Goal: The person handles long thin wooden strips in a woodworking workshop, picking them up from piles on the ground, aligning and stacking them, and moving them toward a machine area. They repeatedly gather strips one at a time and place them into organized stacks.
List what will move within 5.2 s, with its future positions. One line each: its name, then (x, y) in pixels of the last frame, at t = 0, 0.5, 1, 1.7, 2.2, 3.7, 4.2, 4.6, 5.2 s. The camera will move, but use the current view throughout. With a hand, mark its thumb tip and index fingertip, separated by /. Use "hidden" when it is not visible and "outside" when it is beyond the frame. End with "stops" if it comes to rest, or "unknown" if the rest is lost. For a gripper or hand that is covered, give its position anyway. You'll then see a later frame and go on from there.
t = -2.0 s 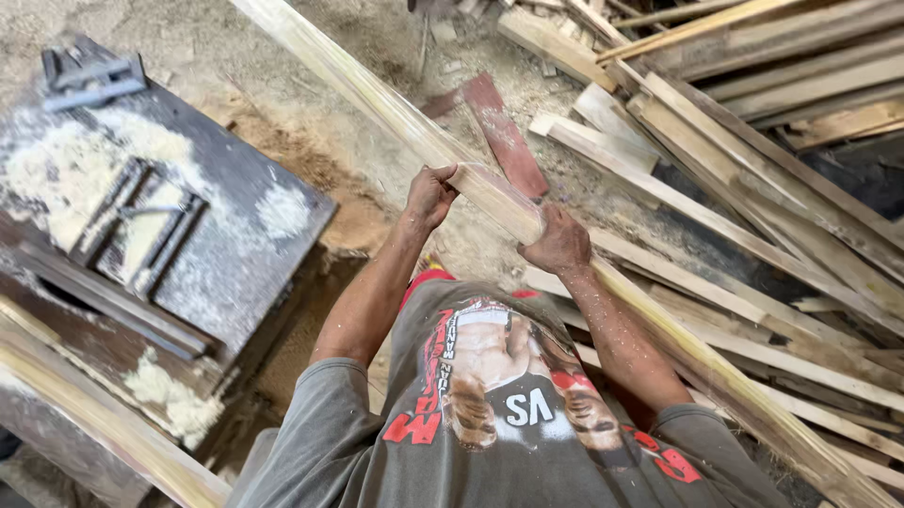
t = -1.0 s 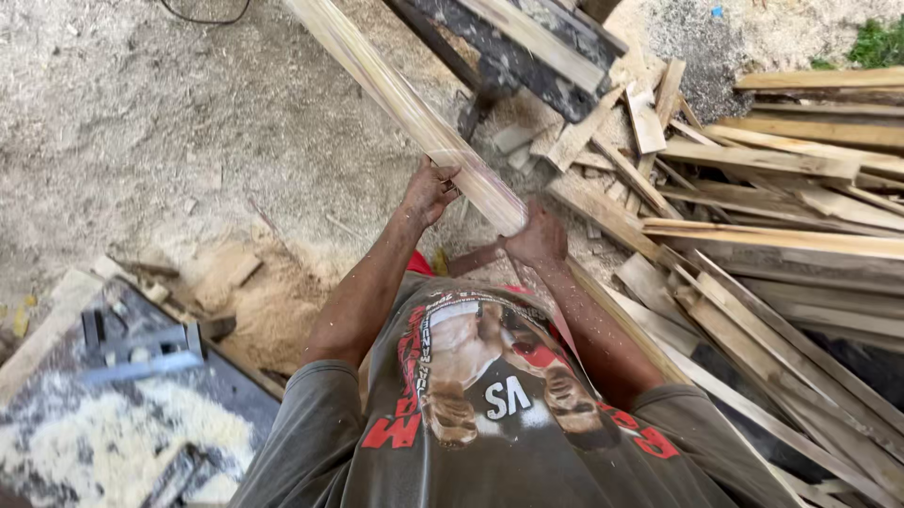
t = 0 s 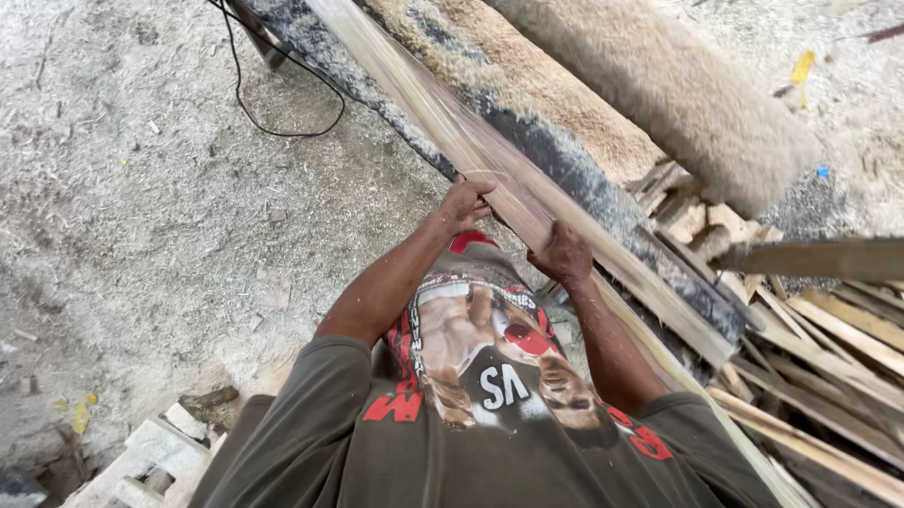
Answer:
long pale wooden strip: (527, 222) (493, 139) (451, 101) outside hidden hidden hidden hidden hidden
left hand: (498, 180)/(490, 168) (464, 116)/(445, 118) (434, 128)/(410, 129) (177, 236)/(184, 236) (121, 390)/(125, 384) outside outside outside outside
right hand: (533, 251)/(553, 236) (497, 182)/(520, 166) (457, 148)/(481, 104) (213, 209)/(198, 191) (113, 330)/(105, 329) outside outside outside outside

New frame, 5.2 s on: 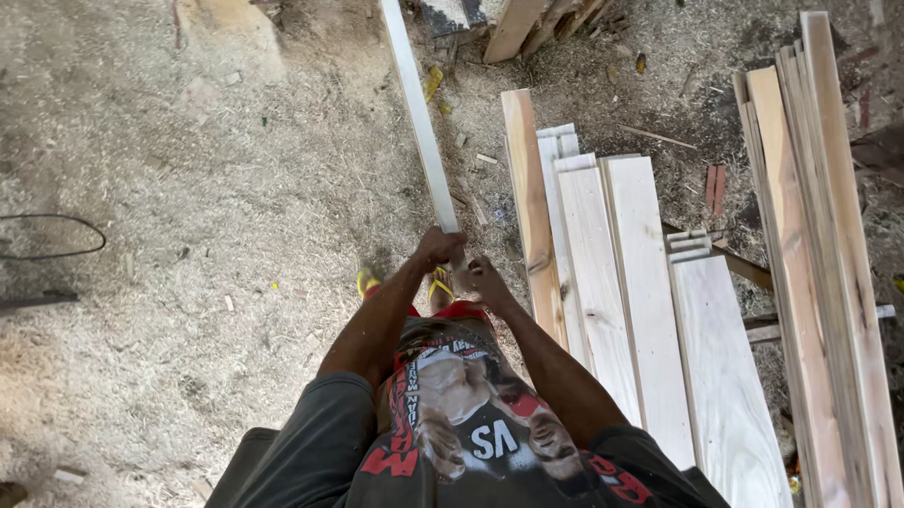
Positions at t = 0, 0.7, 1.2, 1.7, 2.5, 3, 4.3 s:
long pale wooden strip: (417, 106) (422, 269) (442, 291) (448, 279) (453, 277) (451, 267) (441, 261)
left hand: (468, 235)/(461, 245) (469, 391)/(457, 378) (496, 386)/(489, 380) (494, 355)/(489, 354) (496, 355)/(490, 344) (495, 350)/(488, 337) (476, 336)/(474, 330)
right hand: (458, 267)/(466, 271) (450, 391)/(442, 404) (478, 407)/(468, 400) (472, 401)/(467, 374) (484, 391)/(475, 371) (480, 392)/(475, 363) (467, 378)/(461, 351)

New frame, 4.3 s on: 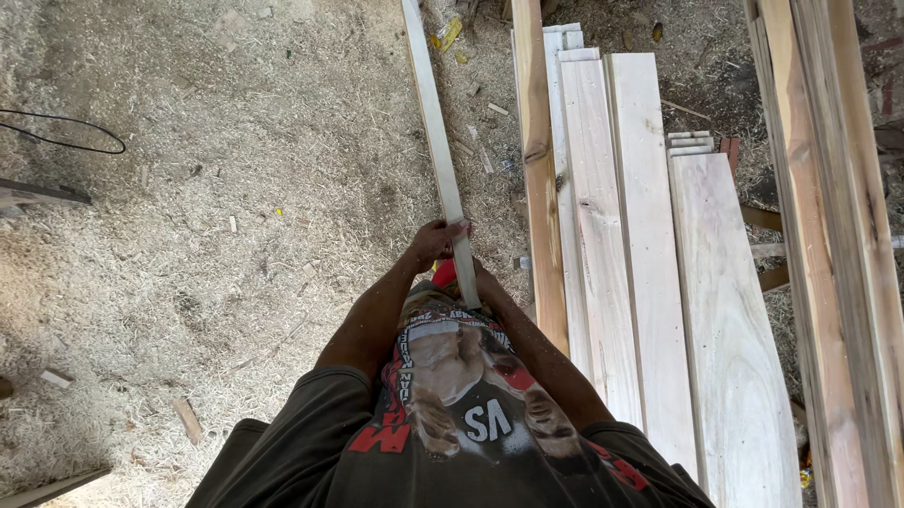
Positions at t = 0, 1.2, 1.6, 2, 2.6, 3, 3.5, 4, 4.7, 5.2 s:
long pale wooden strip: (438, 141) (429, 123) (428, 117) (429, 108) (428, 117) (425, 102) (421, 91) (417, 82) (411, 59) (408, 46)
left hand: (467, 218)/(466, 224) (456, 197)/(454, 207) (458, 205)/(459, 224) (465, 207)/(462, 228) (467, 213)/(466, 224) (466, 208)/(465, 220) (458, 196)/(448, 207) (453, 189)/(451, 204) (449, 167)/(446, 186) (447, 155)/(443, 174)
right hand: (454, 269)/(451, 248) (444, 244)/(440, 235) (447, 227)/(433, 241) (456, 223)/(447, 256) (444, 227)/(430, 245) (436, 223)/(422, 237) (431, 209)/(417, 227) (425, 199)/(414, 221) (419, 178)/(410, 194) (413, 171)/(410, 184)

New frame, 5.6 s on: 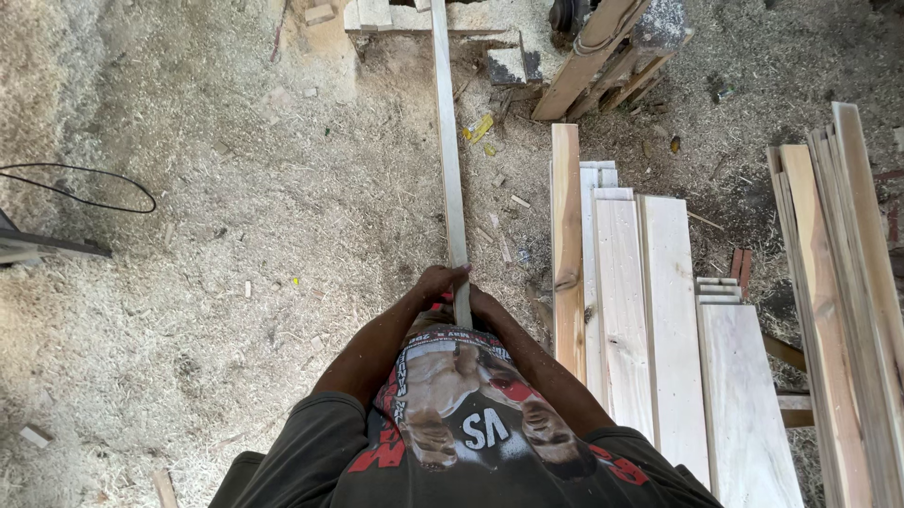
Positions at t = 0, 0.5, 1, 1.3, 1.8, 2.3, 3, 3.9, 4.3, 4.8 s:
long pale wooden strip: (449, 155) (448, 139) (448, 120) (447, 110) (445, 94) (444, 80) (442, 64) (445, 57) (443, 54) (441, 37)
left hand: (475, 262)/(467, 279) (475, 248)/(469, 266) (475, 230)/(469, 251) (473, 222)/(468, 243) (471, 207)/(467, 229) (469, 192)/(461, 214) (466, 174)/(460, 196) (466, 175)/(462, 194) (461, 164)/(458, 181) (460, 146)/(458, 169)
right hand: (445, 270)/(435, 280) (445, 256)/(433, 271) (442, 241)/(431, 254) (443, 230)/(428, 254) (440, 216)/(426, 239) (444, 204)/(433, 223) (447, 179)/(430, 209) (451, 178)/(438, 205) (449, 164)/(431, 187) (447, 151)/(428, 176)

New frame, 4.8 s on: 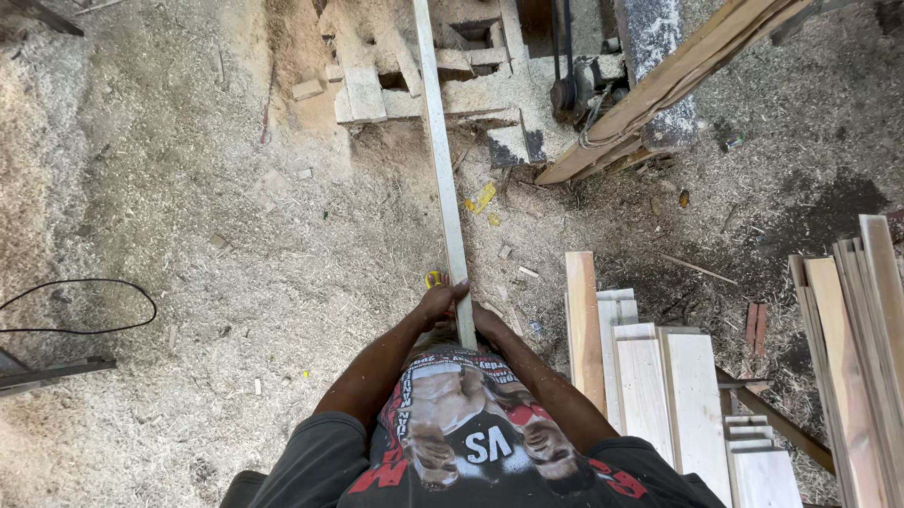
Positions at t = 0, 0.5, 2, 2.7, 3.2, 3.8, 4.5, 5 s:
long pale wooden strip: (444, 167) (441, 148) (434, 98) (433, 80) (431, 71) (428, 55) (429, 59) (428, 49)
left hand: (470, 279)/(469, 296) (468, 264)/(467, 280) (464, 216)/(464, 239) (461, 195)/(461, 221) (459, 184)/(460, 208) (457, 166)/(456, 192) (456, 162)/(454, 189) (451, 151)/(449, 180)
right hand: (458, 288)/(438, 308) (455, 271)/(437, 289) (443, 224)/(426, 245) (445, 200)/(428, 223) (444, 191)/(430, 221) (437, 173)/(430, 208) (437, 175)/(435, 203) (438, 164)/(431, 190)

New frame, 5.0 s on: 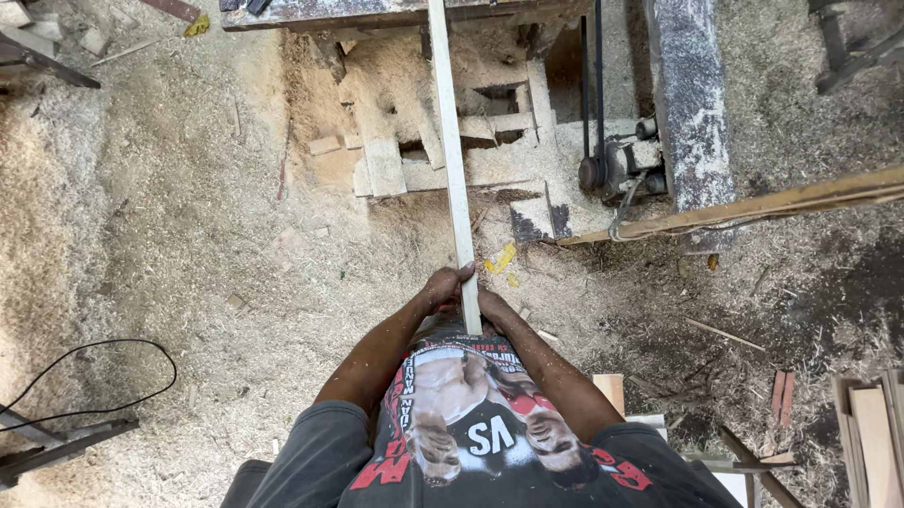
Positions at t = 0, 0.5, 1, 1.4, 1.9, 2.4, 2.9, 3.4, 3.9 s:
long pale wooden strip: (453, 155) (450, 135) (446, 115) (445, 101) (443, 84) (443, 70) (441, 58) (439, 44) (437, 34)
left hand: (475, 261)/(472, 289) (473, 247)/(469, 276) (471, 231)/(468, 260) (470, 217)/(469, 246) (472, 206)/(464, 238) (469, 193)/(467, 222) (467, 184)/(466, 214) (466, 172)/(464, 200) (467, 155)/(464, 186)
right hand: (461, 275)/(453, 297) (458, 261)/(447, 278) (453, 247)/(447, 262) (454, 231)/(443, 254) (450, 220)/(443, 247) (455, 205)/(445, 232) (452, 198)/(444, 225) (449, 187)/(443, 210) (450, 169)/(444, 195)

